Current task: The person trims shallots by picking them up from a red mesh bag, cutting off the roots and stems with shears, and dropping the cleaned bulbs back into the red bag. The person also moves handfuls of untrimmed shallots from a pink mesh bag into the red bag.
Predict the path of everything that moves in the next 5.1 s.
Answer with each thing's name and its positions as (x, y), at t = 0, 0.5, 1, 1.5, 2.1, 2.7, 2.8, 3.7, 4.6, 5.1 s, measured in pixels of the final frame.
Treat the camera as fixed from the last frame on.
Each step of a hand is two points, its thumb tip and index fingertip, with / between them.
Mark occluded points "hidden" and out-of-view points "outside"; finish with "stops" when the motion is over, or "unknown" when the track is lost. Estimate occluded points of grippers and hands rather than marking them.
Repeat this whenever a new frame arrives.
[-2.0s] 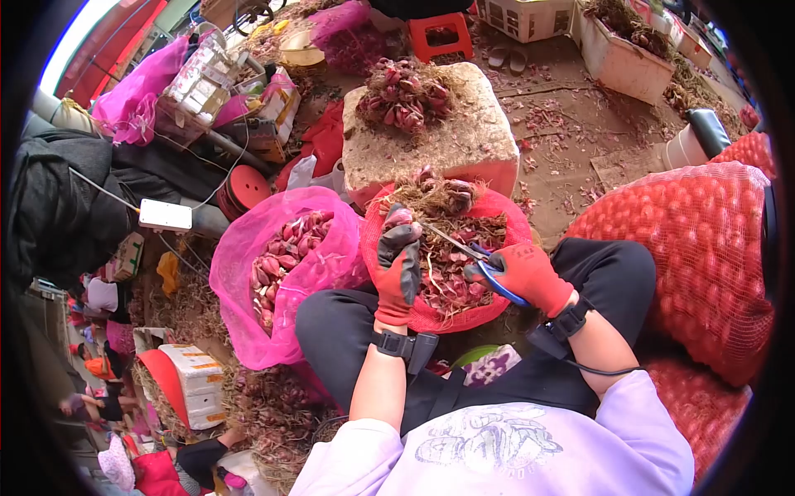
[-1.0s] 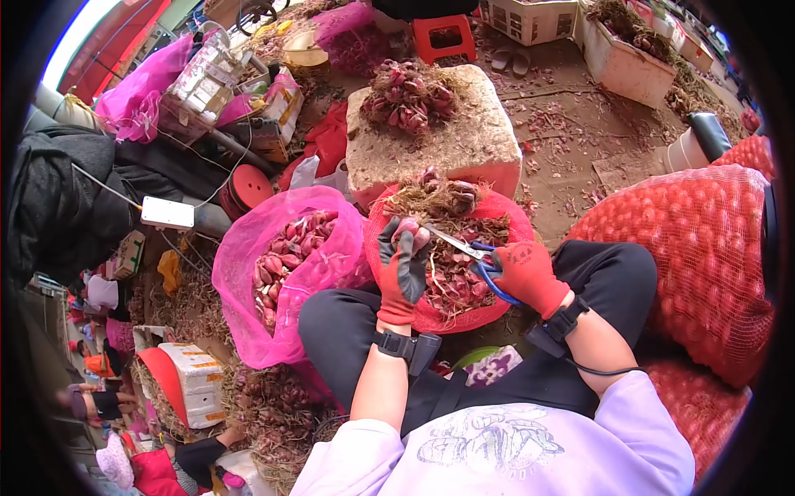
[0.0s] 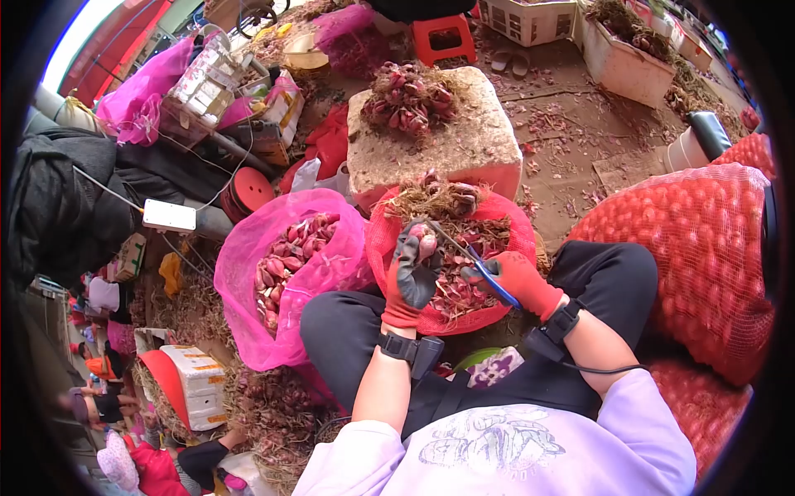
blue-handled shears: (477, 262) (482, 231) (483, 226) (476, 247) (485, 231) (479, 230) (477, 229) (484, 226) (506, 209) (494, 217)
small cluster of shallots: (422, 241) (454, 253) (452, 251) (455, 255) (457, 254) (455, 269) (454, 268) (450, 260) (449, 245) (457, 248)
left hand: (409, 239)/(417, 224) (459, 258)/(460, 239) (444, 247)/(453, 244) (446, 255)/(455, 246) (447, 250)/(458, 247) (440, 246)/(457, 265) (437, 248)/(456, 265) (436, 245)/(458, 253) (439, 248)/(445, 236) (461, 258)/(457, 240)
right hand: (468, 280)/(488, 277) (472, 255)/(469, 256) (468, 253)/(463, 243) (458, 269)/(454, 253) (474, 245)/(469, 257) (465, 263)/(464, 267) (467, 264)/(466, 270) (474, 251)/(474, 259) (488, 234)/(489, 236) (478, 239)/(474, 245)

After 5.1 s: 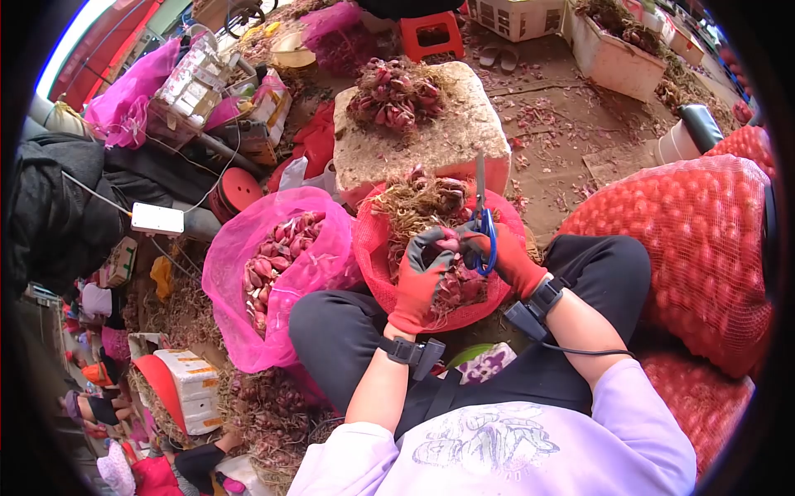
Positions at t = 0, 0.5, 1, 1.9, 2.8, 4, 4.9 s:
blue-handled shears: (482, 212) (484, 209) (485, 213) (471, 231) (475, 250) (459, 238) (470, 216)
small cluster of shallots: (445, 244) (450, 243) (447, 240) (393, 239) (399, 242) (450, 262) (449, 254)
left hand: (449, 254)/(445, 236) (450, 263)/(439, 235) (447, 261)/(438, 229) (366, 233)/(386, 221) (376, 233)/(394, 225) (437, 247)/(442, 240) (435, 249)/(453, 247)
right hand: (466, 235)/(463, 241) (471, 243)/(469, 243) (466, 245)/(465, 242) (482, 257)/(482, 241) (495, 262)/(500, 246) (457, 264)/(455, 265) (461, 243)/(459, 247)

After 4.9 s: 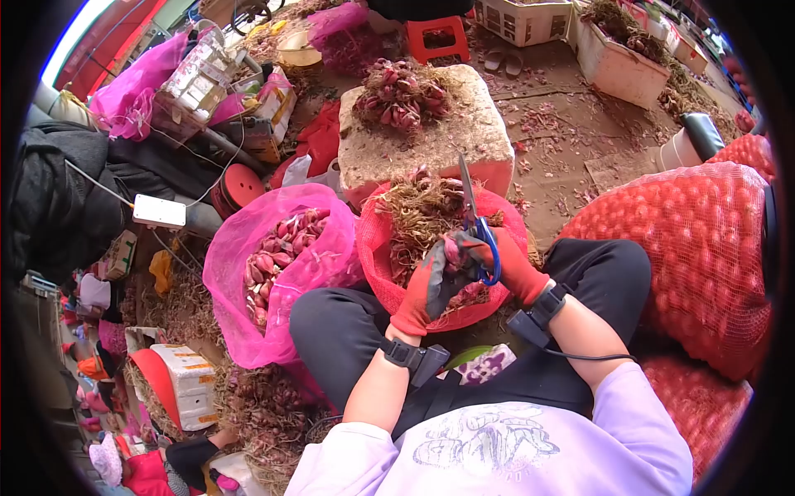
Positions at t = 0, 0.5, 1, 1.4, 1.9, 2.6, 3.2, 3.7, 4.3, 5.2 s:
blue-handled shears: (475, 216) (461, 231) (461, 228) (451, 253) (449, 254) (472, 228) (467, 233) (475, 226) (464, 233) (477, 234)
small cluster of shallots: (452, 253) (437, 252) (451, 264) (392, 239) (388, 238) (431, 245) (451, 251) stops
left hand: (439, 248)/(457, 246) (432, 250)/(437, 245) (443, 256)/(451, 255) (380, 239)/(386, 241) (381, 237)/(383, 234) (424, 243)/(431, 236) (448, 253)/(452, 242) (437, 255)/(443, 248) (454, 263)/(446, 259) (449, 260)/(439, 258)
right hand: (465, 243)/(463, 247) (458, 255)/(459, 244) (464, 249)/(477, 238) (457, 278)/(473, 252) (459, 281)/(473, 256) (469, 247)/(475, 240) (459, 260)/(460, 247) (467, 248)/(463, 248) (463, 253)/(469, 245) (465, 252)/(470, 247)

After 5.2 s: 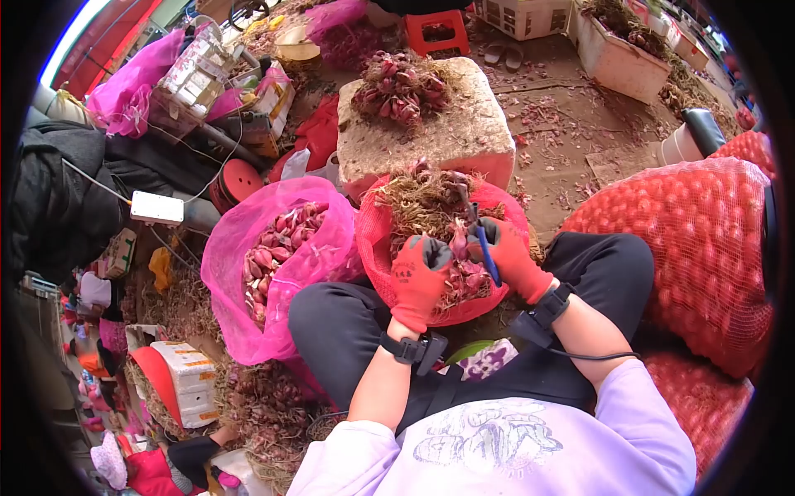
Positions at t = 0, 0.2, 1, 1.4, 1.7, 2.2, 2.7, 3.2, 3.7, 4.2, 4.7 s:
blue-handled shears: (478, 227) (484, 208) (486, 212) (452, 236) (467, 225) (469, 241) (480, 221) (458, 234) (456, 236) (475, 216) (466, 216)
small cluster of shallots: (453, 247) (451, 244) (459, 244) (443, 254) (443, 252) (398, 252) (426, 251) (447, 245) (449, 253) (448, 251) (463, 266)
left hand: (450, 253)/(439, 251) (439, 242)/(438, 240) (456, 250)/(458, 232) (449, 258)/(451, 241) (436, 244)/(449, 245) (374, 226)/(406, 246) (400, 227)/(431, 241) (448, 238)/(458, 230) (448, 252)/(456, 237) (437, 236)/(452, 233) (464, 257)/(474, 261)
right hand: (466, 245)/(472, 240) (477, 235)/(476, 239) (475, 232)/(471, 243) (466, 256)/(469, 236) (470, 251)/(477, 235) (492, 256)/(499, 234) (480, 244)/(484, 229) (457, 265)/(460, 248) (453, 255)/(457, 246) (468, 238)/(463, 243) (465, 243)/(459, 235)

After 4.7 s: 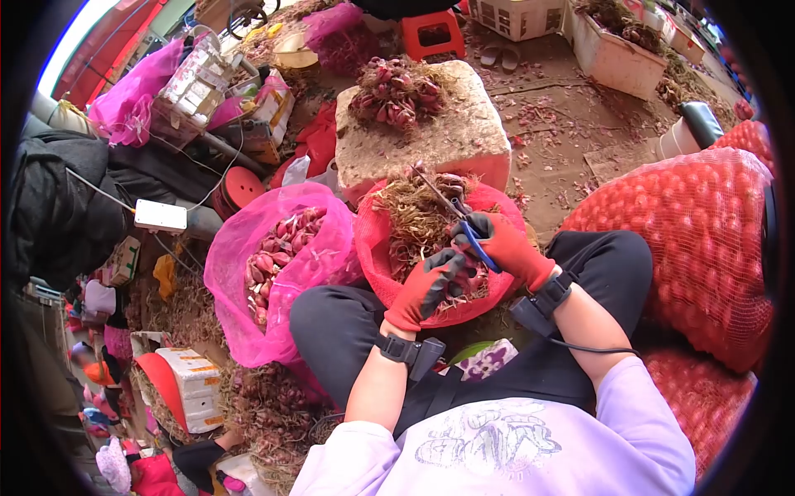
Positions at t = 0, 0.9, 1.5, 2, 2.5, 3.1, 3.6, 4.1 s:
blue-handled shears: (460, 217) (461, 216) (495, 212) (448, 250) (485, 202) (507, 180) (532, 164) (484, 198)
small cluster of shallots: (458, 267) (452, 259) (448, 257) (439, 262) (411, 253) hidden hidden hidden
bunch of shallots with dry stems: (424, 192) (424, 192) (424, 192) (424, 192) (424, 192) (424, 192) (425, 191) (416, 211)
left hand: (459, 258)/(469, 262) (452, 254)/(459, 239) (448, 246)/(453, 234) (445, 260)/(449, 256) (400, 242)/(423, 225) (316, 276)/(312, 273) (461, 198)/(469, 165) (412, 271)/(412, 250)
right hand: (459, 244)/(454, 236) (459, 235)/(477, 232) (482, 215)/(482, 214) (464, 264)/(470, 248) (479, 223)/(475, 219) (497, 198)/(496, 200) (518, 175)/(513, 180) (485, 210)/(498, 215)

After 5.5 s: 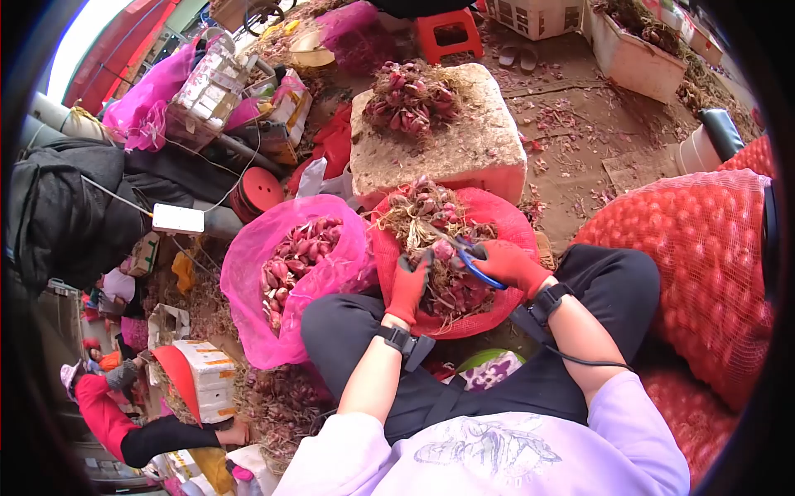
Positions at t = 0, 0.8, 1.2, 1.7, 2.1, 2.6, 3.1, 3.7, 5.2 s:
blue-handled shears: (460, 249) (455, 253) (444, 252) (469, 238) (474, 233) (484, 226) (486, 260) (488, 256) (459, 259)
bunch of shallots with dry stems: (422, 223) (416, 223) (418, 224) (423, 222) (434, 226) (424, 223) (430, 228) (437, 236) (394, 252)
left hand: (425, 255)/(421, 252) (412, 262)/(394, 251) (417, 269)/(399, 249) (419, 264)/(408, 247) (432, 264)/(423, 249) (432, 271)/(416, 252) (459, 287)/(447, 268) (467, 293)/(459, 273) (374, 251)/(394, 245)
right hand: (464, 261)/(479, 261) (463, 264)/(471, 284) (446, 265)/(457, 275) (464, 250)/(483, 255) (467, 251)/(468, 257) (494, 251)/(517, 233) (507, 282)/(525, 268) (507, 279)/(527, 267) (472, 254)/(463, 282)

